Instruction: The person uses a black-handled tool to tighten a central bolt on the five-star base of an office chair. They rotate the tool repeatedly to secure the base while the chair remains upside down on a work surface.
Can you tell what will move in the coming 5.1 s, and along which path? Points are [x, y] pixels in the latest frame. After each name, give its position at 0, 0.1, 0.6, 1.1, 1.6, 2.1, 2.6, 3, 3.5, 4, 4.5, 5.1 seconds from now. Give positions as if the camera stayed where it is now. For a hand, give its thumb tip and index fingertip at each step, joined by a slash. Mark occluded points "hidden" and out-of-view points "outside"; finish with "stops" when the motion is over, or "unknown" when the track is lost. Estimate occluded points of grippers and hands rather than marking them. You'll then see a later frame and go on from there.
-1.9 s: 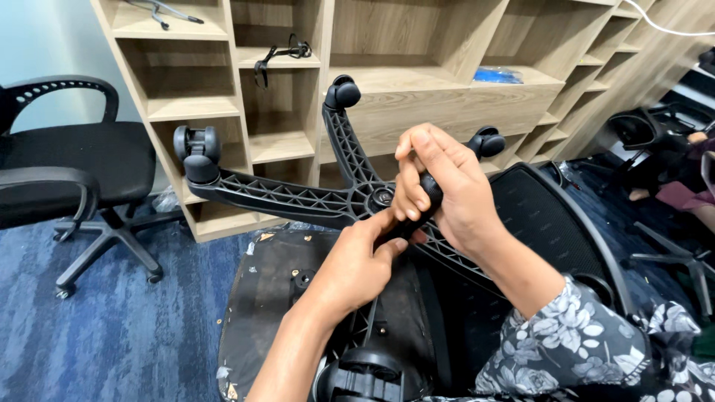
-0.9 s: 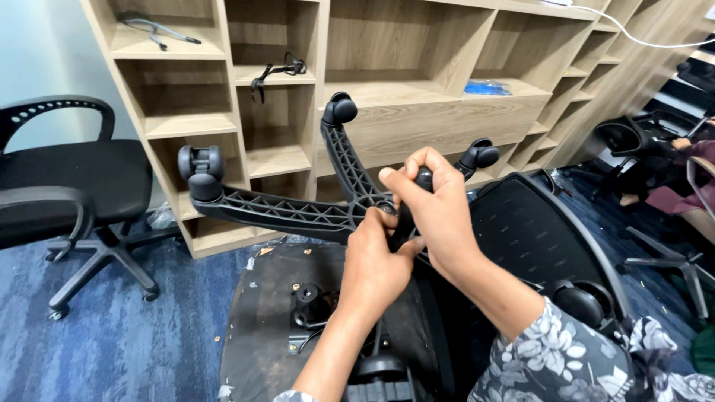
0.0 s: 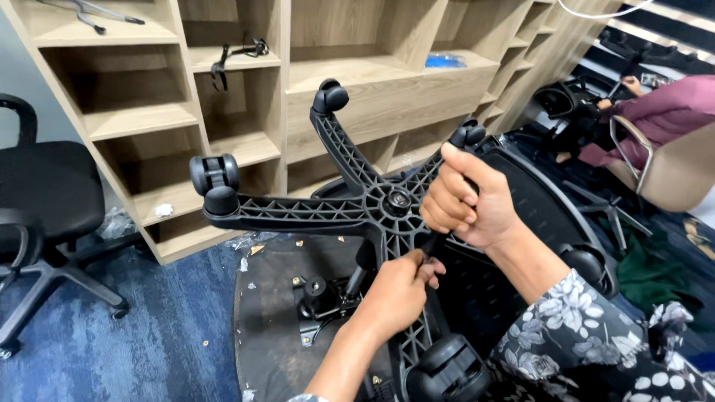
black-handled screwdriver: [440, 229] [439, 229] [435, 223] [442, 215] [437, 208] [436, 211] [435, 207] [439, 212] [445, 213] [440, 212] [444, 226] [449, 218]
left hand: [433, 261]/[436, 266] [426, 265]/[434, 269] [415, 280]/[433, 268] [442, 247]/[422, 230] [436, 244]/[435, 222] [452, 249]/[419, 242] [428, 237]/[429, 228] [448, 249]/[422, 234] [439, 250]/[427, 233] [448, 234]/[433, 219] [452, 253]/[433, 241] [437, 250]/[436, 221]
right hand: [452, 144]/[480, 198] [452, 144]/[470, 191] [460, 165]/[448, 173] [477, 170]/[447, 167] [461, 172]/[437, 183] [441, 189]/[454, 167] [449, 183]/[442, 165] [459, 178]/[453, 167] [477, 181]/[448, 175] [460, 184]/[452, 168] [448, 194]/[462, 176] [479, 184]/[449, 178]

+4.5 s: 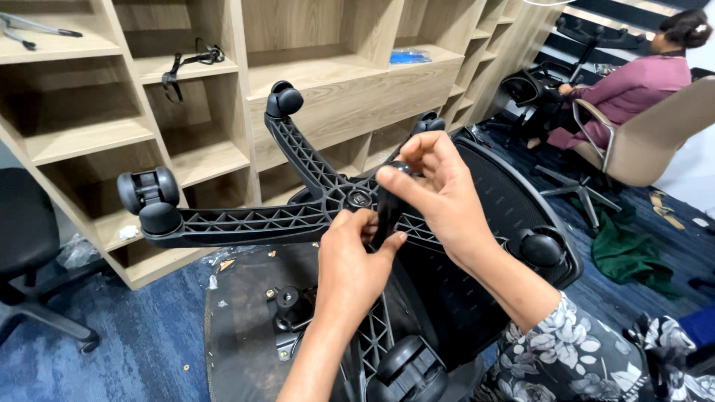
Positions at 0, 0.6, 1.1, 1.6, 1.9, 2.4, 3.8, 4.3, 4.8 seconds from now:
black-handled screwdriver: [389, 209] [394, 200] [387, 203] [393, 205] [391, 201] [395, 200] stops
left hand: [402, 236]/[382, 225] [386, 234]/[385, 204] [396, 233]/[378, 204] [392, 242]/[377, 219] [400, 239]/[371, 231] [393, 236]/[385, 208] [396, 226]/[407, 206] [403, 235]/[385, 210] [392, 232]/[396, 207]
right hand: [387, 174]/[400, 153] [418, 160]/[388, 157] [394, 175]/[394, 156] [411, 164]/[395, 159] [393, 178]/[403, 150] [411, 175]/[403, 150] [420, 163]/[394, 152] [387, 176]/[411, 148] [415, 169]/[404, 154]

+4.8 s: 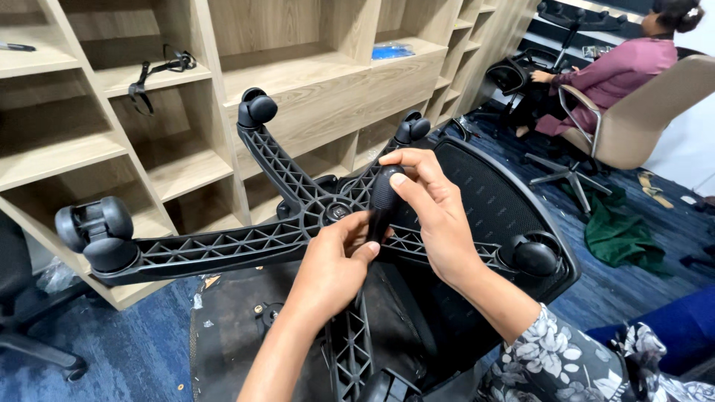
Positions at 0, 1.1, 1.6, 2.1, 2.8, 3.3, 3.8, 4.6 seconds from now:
black-handled screwdriver: [382, 209] [379, 213] [384, 213] [373, 221] [369, 220] [374, 210] [366, 216] [377, 219]
left hand: [379, 246]/[382, 218] [377, 252]/[371, 229] [382, 251]/[379, 214] [384, 258]/[362, 220] [384, 251]/[364, 226] [366, 249]/[364, 223] [390, 249]/[363, 219] [384, 253]/[365, 238]
right hand: [396, 180]/[385, 165] [385, 194]/[372, 171] [412, 178]/[388, 163] [381, 199]/[369, 172] [373, 191]/[378, 176] [386, 183]/[369, 162] [380, 187]/[375, 163] [374, 199]/[374, 179]

